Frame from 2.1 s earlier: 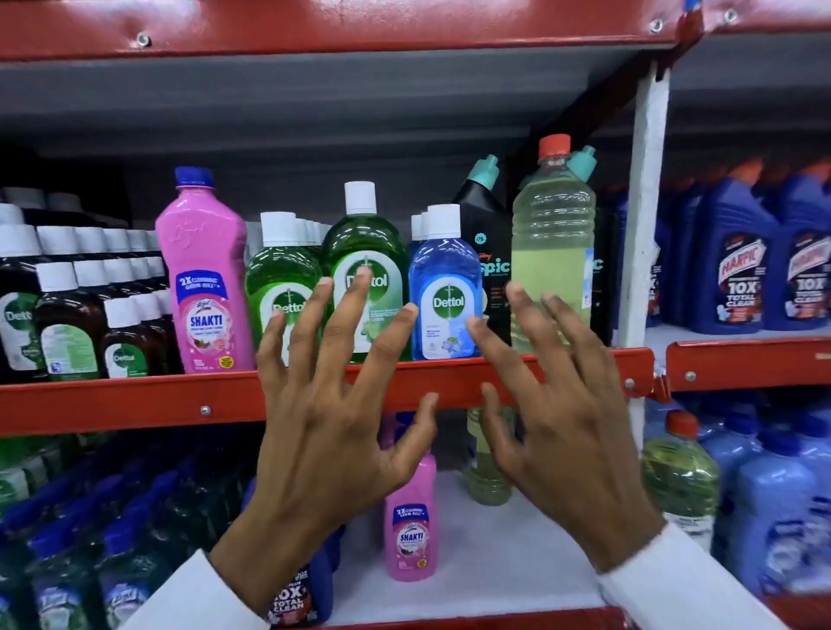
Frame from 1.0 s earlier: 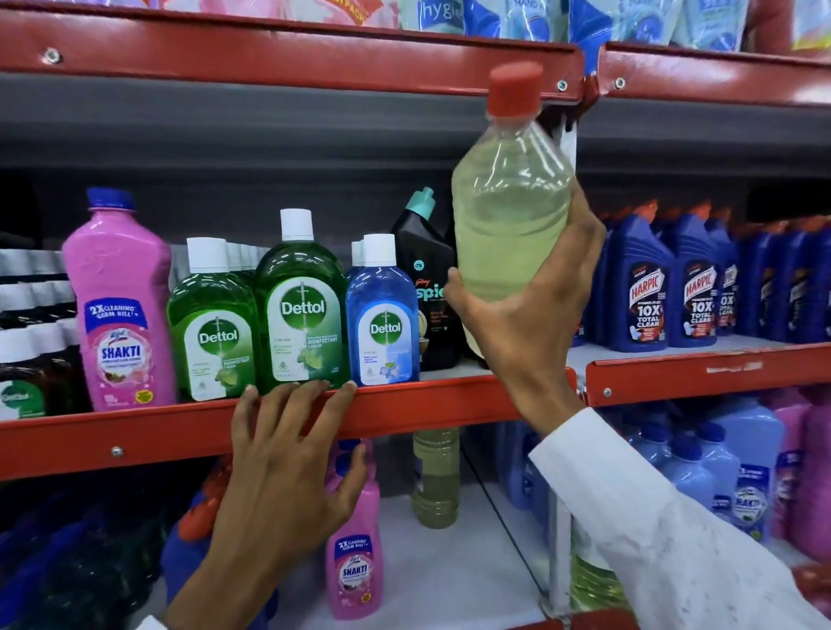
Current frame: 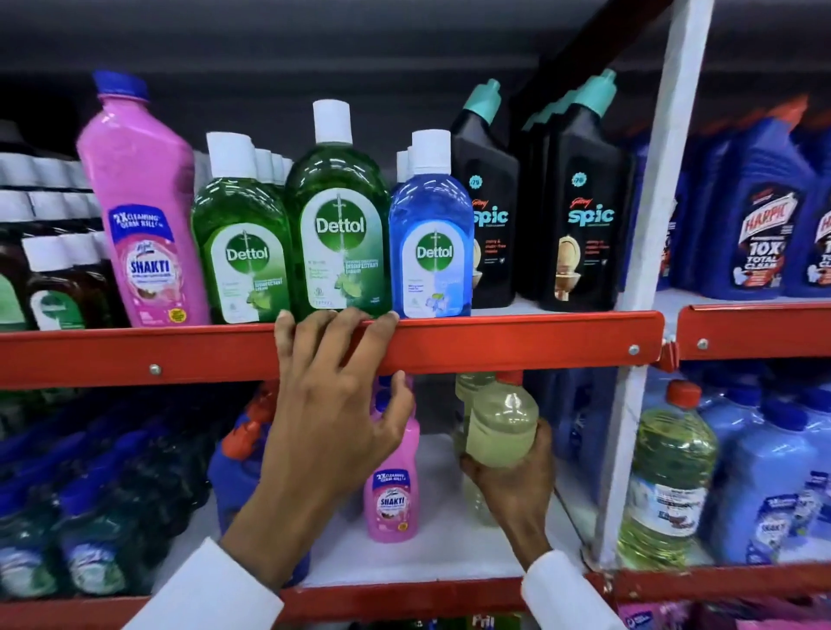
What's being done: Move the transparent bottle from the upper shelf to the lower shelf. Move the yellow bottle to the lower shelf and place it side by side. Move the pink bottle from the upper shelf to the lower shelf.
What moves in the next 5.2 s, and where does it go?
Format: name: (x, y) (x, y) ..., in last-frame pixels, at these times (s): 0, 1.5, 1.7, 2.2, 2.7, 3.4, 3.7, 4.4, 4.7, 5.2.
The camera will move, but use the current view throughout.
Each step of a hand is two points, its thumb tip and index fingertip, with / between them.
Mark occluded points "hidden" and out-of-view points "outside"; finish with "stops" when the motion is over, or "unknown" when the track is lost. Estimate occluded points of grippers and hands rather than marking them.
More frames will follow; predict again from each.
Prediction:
transparent bottle of pale liquid with red cap: (501, 435) (484, 422) stops
yellow bottle with red cap and white label: (667, 478) (697, 478) (755, 458) (574, 480) (511, 474) (442, 474) stops
pink Shakti bottle with blue cap: (143, 214) (143, 214) (143, 214) (143, 214) (143, 214) (143, 214) (143, 214) (23, 142) outside (365, 480)
left hand: (395, 375)/(384, 320) (421, 377)/(382, 321) (420, 375)/(382, 321) (416, 384)/(380, 320) (404, 391)/(382, 318) (208, 411)/(163, 327) (192, 406)/(173, 339) (188, 412)/(181, 334) (211, 401)/(167, 343) (201, 399)/(167, 331)
right hand: (459, 455)/(514, 417) (633, 491)/(706, 458) (668, 467)/(767, 440) (507, 514)/(578, 446) (473, 501)/(527, 444) (205, 325)/(223, 198) (63, 213)/(72, 72) outside outside (324, 458)/(363, 387)

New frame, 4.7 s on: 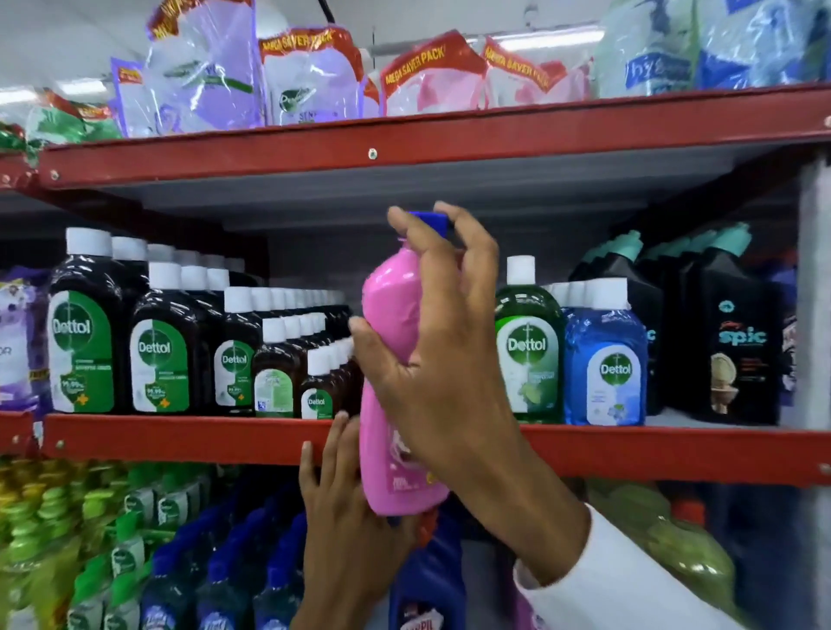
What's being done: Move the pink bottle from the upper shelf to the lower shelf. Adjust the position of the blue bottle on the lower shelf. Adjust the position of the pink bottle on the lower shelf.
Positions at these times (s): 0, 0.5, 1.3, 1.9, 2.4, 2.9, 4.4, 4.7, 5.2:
pink Shakti bottle with blue cap: (400, 370) (571, 576) (542, 594) (551, 604) stops
left hand: (424, 485)/(383, 432) (409, 483)/(390, 423) (406, 485)/(390, 422) outside outside outside/(392, 616) outside/(518, 608) outside outside/(520, 611)
right hand: (364, 324)/(394, 217) (539, 548)/(581, 483) (508, 581)/(532, 528) outside/(452, 618) outside outside outside/(565, 607) outside/(564, 618) outside

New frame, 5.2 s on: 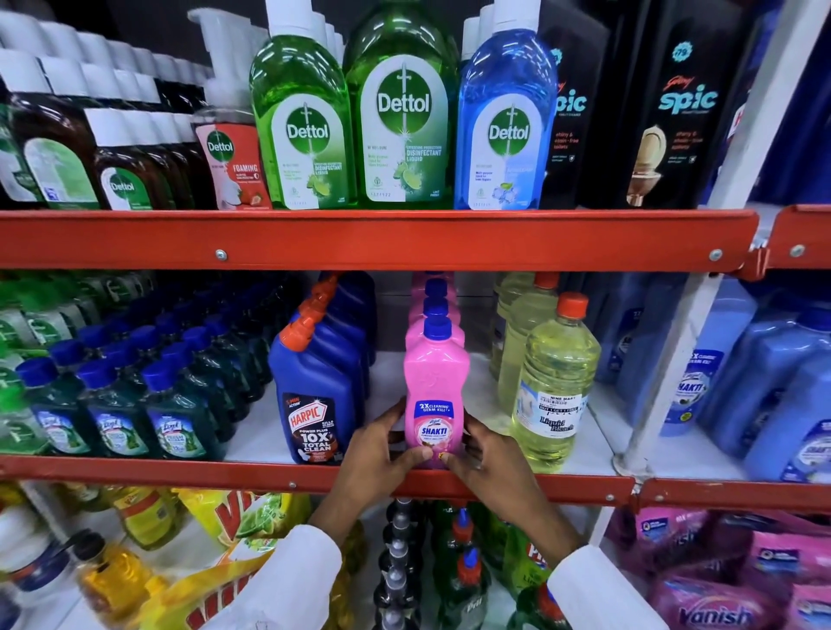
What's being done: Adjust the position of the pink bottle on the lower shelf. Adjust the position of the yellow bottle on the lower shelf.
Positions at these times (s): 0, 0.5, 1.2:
left hand: (432, 452)/(414, 401) (434, 454)/(413, 401) (544, 451)/(515, 398)
right hand: (440, 456)/(446, 413) (438, 456)/(447, 414) (573, 462)/(565, 408)

